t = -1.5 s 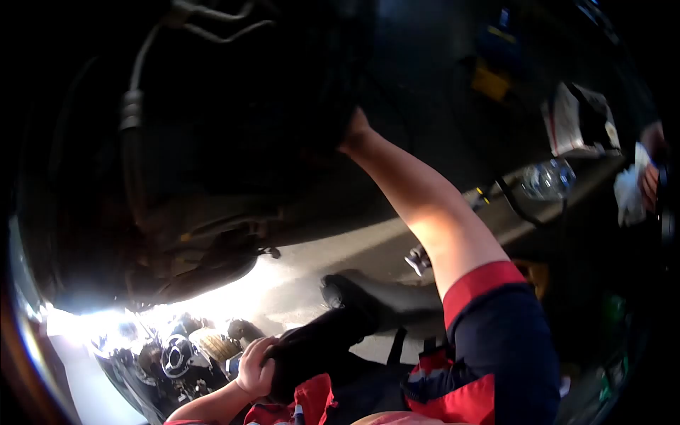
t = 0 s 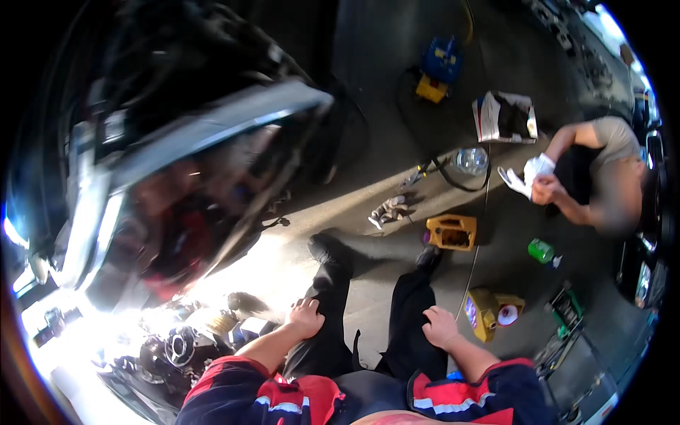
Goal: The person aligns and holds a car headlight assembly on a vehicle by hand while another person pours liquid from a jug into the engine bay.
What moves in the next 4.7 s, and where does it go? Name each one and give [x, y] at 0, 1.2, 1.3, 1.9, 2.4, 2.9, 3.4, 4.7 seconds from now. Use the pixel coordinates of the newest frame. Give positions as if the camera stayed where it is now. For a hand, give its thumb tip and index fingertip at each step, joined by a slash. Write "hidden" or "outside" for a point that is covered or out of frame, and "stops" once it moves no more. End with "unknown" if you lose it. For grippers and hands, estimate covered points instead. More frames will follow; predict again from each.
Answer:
left hand: [319, 314]/[315, 303] [62, 269]/[52, 246] [64, 271]/[54, 242] [58, 267]/[52, 248] [61, 261]/[52, 241] [63, 263]/[56, 239] [74, 268]/[60, 239] outside/[351, 415]
right hand: [427, 325]/[427, 312] [211, 308]/[231, 291] [109, 233]/[127, 199] [145, 58]/[158, 44] unknown

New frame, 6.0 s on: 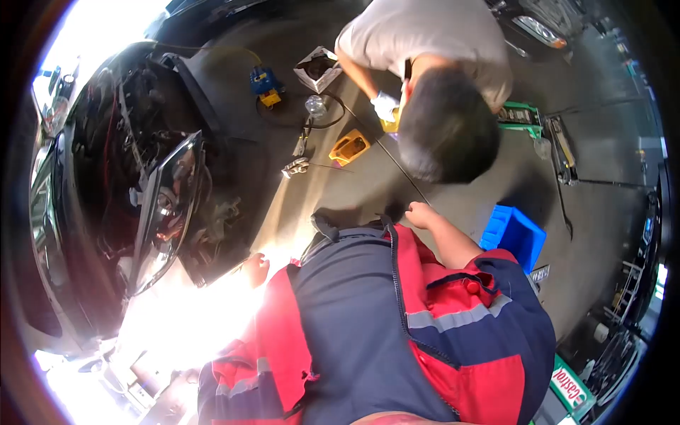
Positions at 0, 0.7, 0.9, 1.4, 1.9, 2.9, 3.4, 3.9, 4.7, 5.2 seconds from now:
left hand: [267, 262]/[263, 257] [237, 261]/[236, 256] [258, 269]/[259, 268] [234, 259]/[233, 257] [147, 256]/[139, 250] [125, 289]/[122, 287] [125, 287]/[124, 285] [120, 270]/[121, 270] [123, 267]/[122, 266] [120, 270]/[124, 272]
right hand: [407, 214]/[410, 212] [363, 210]/[370, 205] [365, 226]/[371, 222] [355, 206]/[361, 201] [332, 170]/[341, 171] [294, 240]/[302, 235] [326, 264]/[335, 259] [335, 256]/[343, 252] [323, 253]/[333, 250] [283, 238]/[291, 234]

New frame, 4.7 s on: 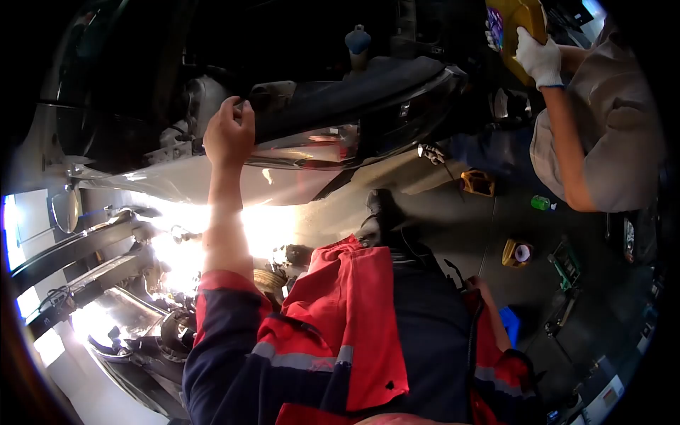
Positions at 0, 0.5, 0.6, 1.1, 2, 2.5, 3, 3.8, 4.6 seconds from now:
left hand: [246, 105]/[239, 100] [241, 106]/[240, 114] stops
right hand: [466, 280]/[468, 280] [465, 250]/[467, 249] [466, 255]/[468, 253] [464, 272]/[466, 269] [454, 274]/[455, 265] [454, 272]/[455, 263] [453, 274]/[455, 269] stops

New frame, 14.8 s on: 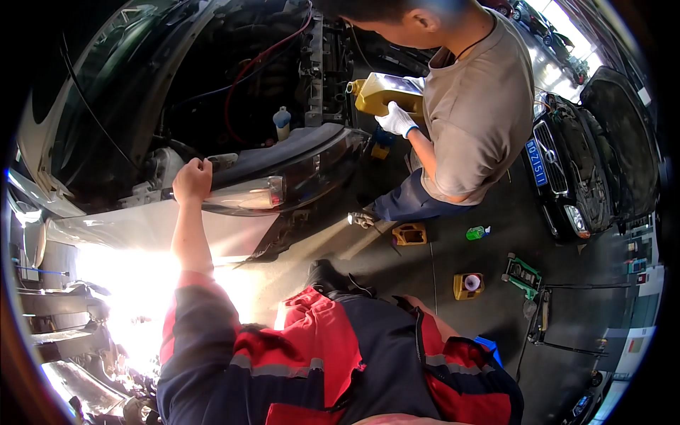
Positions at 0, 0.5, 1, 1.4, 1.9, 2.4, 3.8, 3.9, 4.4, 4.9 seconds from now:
left hand: [206, 160]/[202, 169] [206, 160]/[202, 169] [205, 160]/[202, 169] [205, 160]/[202, 169] [205, 160]/[201, 169] [205, 160]/[202, 168] [206, 162]/[203, 171] [208, 164]/[205, 172] [215, 173]/[209, 178] [216, 174]/[209, 179]
right hand: [398, 299]/[394, 302] [398, 294]/[395, 299] [397, 295]/[395, 300] [397, 295]/[394, 300] [398, 294]/[395, 301] [395, 297]/[392, 301] [364, 300]/[366, 301] [357, 303]/[360, 303] [338, 316]/[342, 315] [339, 323]/[345, 325]

